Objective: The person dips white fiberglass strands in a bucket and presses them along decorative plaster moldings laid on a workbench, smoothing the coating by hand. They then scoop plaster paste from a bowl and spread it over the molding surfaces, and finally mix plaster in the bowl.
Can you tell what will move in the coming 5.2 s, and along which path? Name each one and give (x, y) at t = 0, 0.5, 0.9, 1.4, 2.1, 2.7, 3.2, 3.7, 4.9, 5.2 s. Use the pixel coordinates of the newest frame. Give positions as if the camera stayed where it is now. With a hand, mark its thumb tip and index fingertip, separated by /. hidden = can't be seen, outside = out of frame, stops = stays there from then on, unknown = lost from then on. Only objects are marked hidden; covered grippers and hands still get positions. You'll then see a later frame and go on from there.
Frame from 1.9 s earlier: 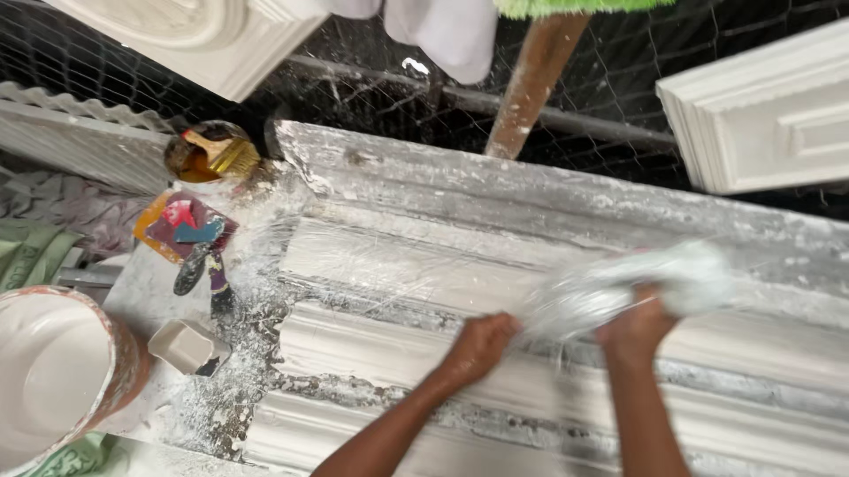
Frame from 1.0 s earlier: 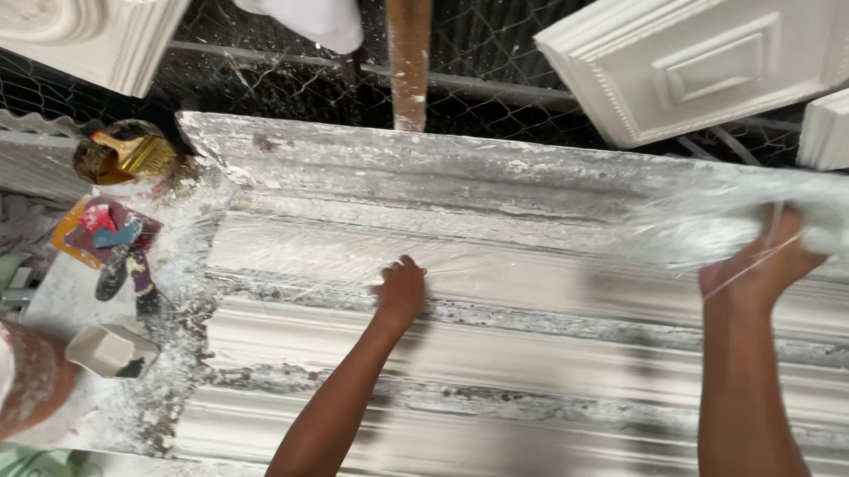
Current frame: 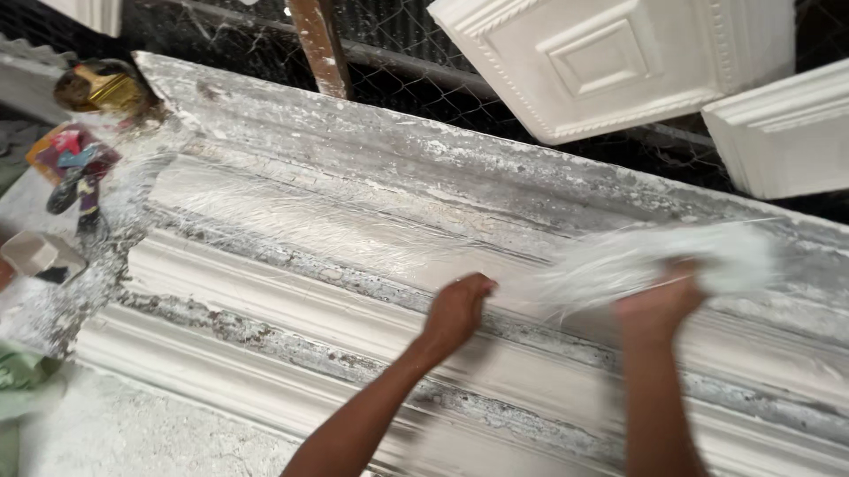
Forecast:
bundle of white fiberglass strands: (670, 260) (678, 295) (691, 303) (703, 311) (795, 322) (790, 275) (722, 303) (743, 326) (810, 322) outside
left hand: (492, 287)/(490, 294) (399, 255)/(389, 245) (394, 260)/(396, 252) (419, 229)/(417, 233) (512, 247)/(519, 240) (580, 303)/(580, 300) (638, 332)/(633, 334) (645, 318)/(638, 306) (772, 352)/(761, 336) (687, 322)/(677, 321)
right hand: (699, 255)/(704, 248) (693, 285)/(713, 279) (693, 295)/(722, 294) (704, 298)/(748, 300) (809, 320)/outside (804, 273)/(820, 265) (748, 298)/(756, 286) (763, 315)/(780, 304) outside outside

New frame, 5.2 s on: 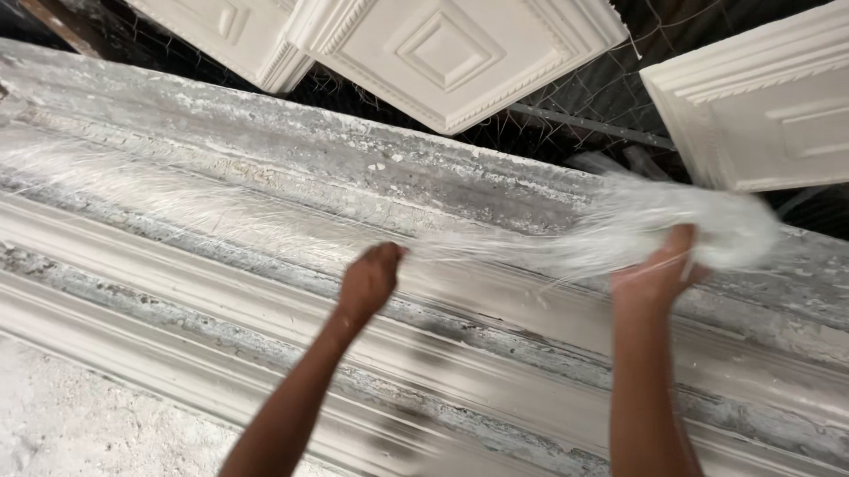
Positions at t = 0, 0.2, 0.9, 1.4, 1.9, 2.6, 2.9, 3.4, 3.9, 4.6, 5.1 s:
bundle of white fiberglass strands: (670, 228) (632, 251) (573, 295) (736, 295) outside (772, 327) (745, 315) (700, 343) (846, 363) (848, 383) outside
left hand: (396, 257)/(396, 258) (374, 252)/(359, 233) (475, 298)/(481, 292) (431, 271)/(415, 252) (465, 290)/(456, 273) (585, 338)/(579, 311) (617, 351)/(620, 347) (654, 376)/(651, 372) (673, 367)/(660, 347) (801, 416)/(799, 407) (828, 405)/(805, 389)
right hand: (667, 234)/(695, 251) (646, 256)/(660, 257) (600, 290)/(624, 278) (758, 305)/(739, 289) outside/(846, 323) (776, 329)/(772, 322) (717, 324)/(753, 313) (694, 375)/(719, 359) (838, 382)/(834, 363) (831, 404)/outside outside

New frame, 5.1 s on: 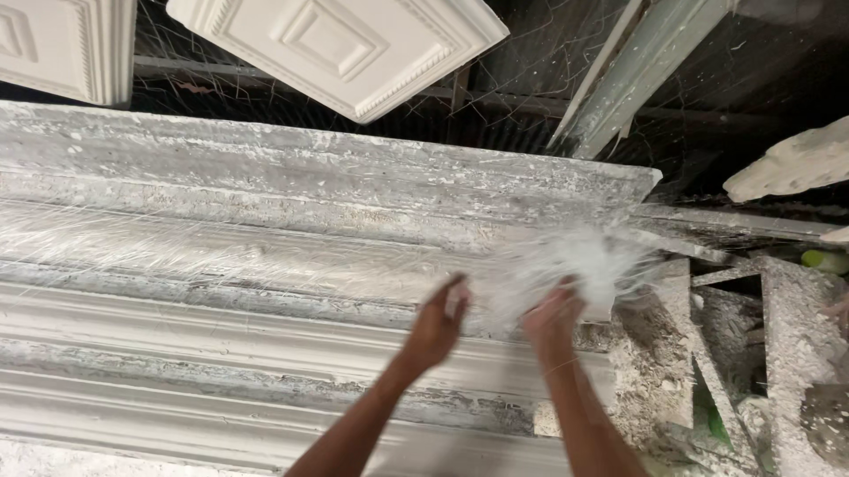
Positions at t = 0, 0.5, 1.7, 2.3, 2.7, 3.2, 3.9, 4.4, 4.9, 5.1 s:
bundle of white fiberglass strands: (570, 266) (691, 278) outside outside outside outside (703, 298) (812, 288) (702, 266) (644, 264)
left hand: (458, 296)/(454, 286) (492, 301)/(480, 283) (577, 305)/(560, 281) (601, 300)/(583, 304) (590, 296)/(571, 273) (601, 284)/(594, 287) (593, 319)/(595, 312) (420, 280)/(414, 286) (305, 256)/(307, 258) (248, 246)/(249, 251)
right hand: (546, 300)/(574, 280) (628, 285)/(667, 272) (830, 293)/(805, 275) outside outside/(842, 314) outside (684, 278)/(670, 265) (781, 261)/(768, 249) (660, 246)/(658, 230) (613, 247)/(605, 238)

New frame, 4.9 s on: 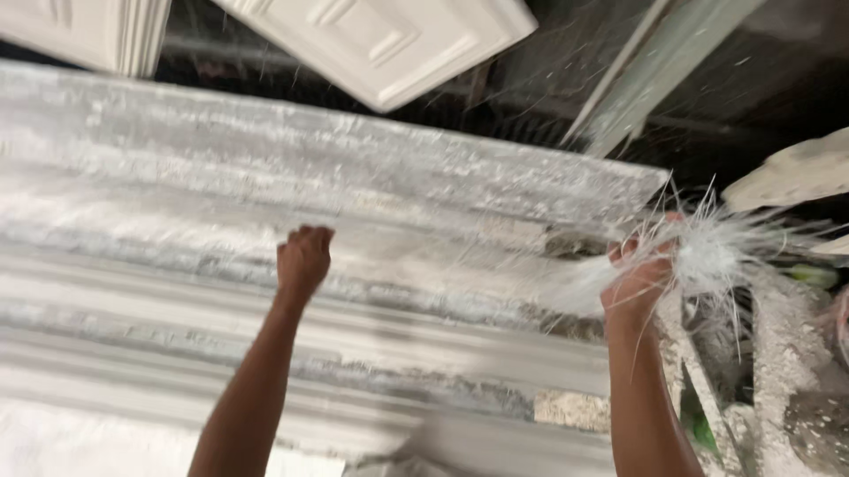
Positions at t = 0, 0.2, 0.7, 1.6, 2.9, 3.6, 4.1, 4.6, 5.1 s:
bundle of white fiberglass strands: (700, 256) (648, 252) (429, 253) (421, 190) (141, 183) (32, 162) outside outside outside
left hand: (328, 232)/(329, 235) (276, 218)/(275, 224) (218, 228)/(205, 209) (155, 213)/(152, 200) (45, 214)/(65, 204) outside outside outside outside
right hand: (664, 236)/(662, 222) (621, 236)/(613, 227) (409, 228)/(412, 216) (409, 161)/(417, 150) (124, 176)/(131, 168) (22, 149)/(28, 139) outside outside outside

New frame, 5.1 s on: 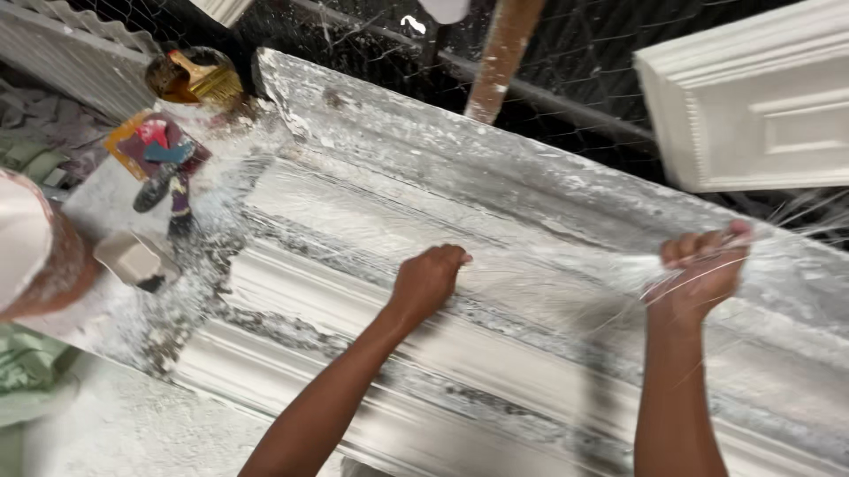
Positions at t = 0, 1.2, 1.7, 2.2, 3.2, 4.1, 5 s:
bundle of white fiberglass strands: (710, 265) (647, 220) (534, 261) (393, 383) outside outside hidden
left hand: (462, 264)/(458, 266) (302, 199)/(313, 193) (299, 190)/(288, 157) (242, 402)/(263, 371) outside outside outside
right hand: (741, 232)/(724, 228) (643, 187)/(624, 189) (548, 238)/(530, 236) (385, 366)/(366, 370) outside outside outside

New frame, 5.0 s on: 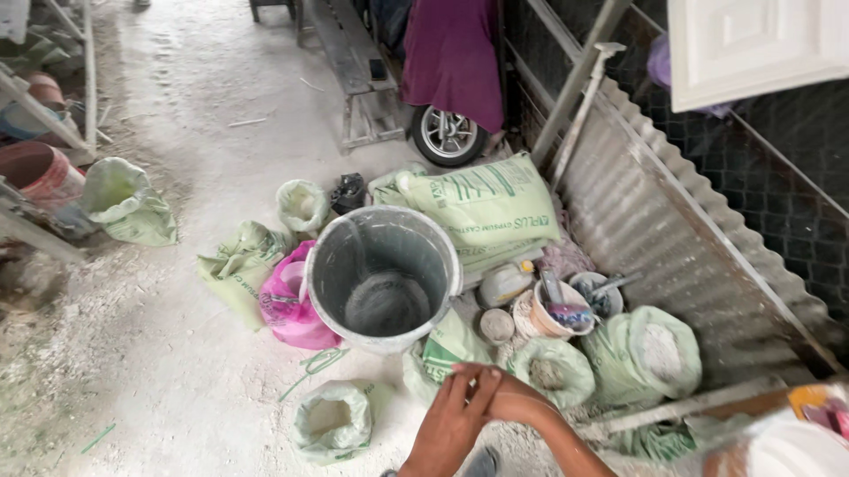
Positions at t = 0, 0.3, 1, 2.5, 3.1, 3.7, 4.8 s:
left hand: (486, 418)/(492, 369) outside outside outside outside outside outside/(687, 452)
right hand: (472, 409)/(456, 380) outside/(493, 439) outside outside outside outside outside

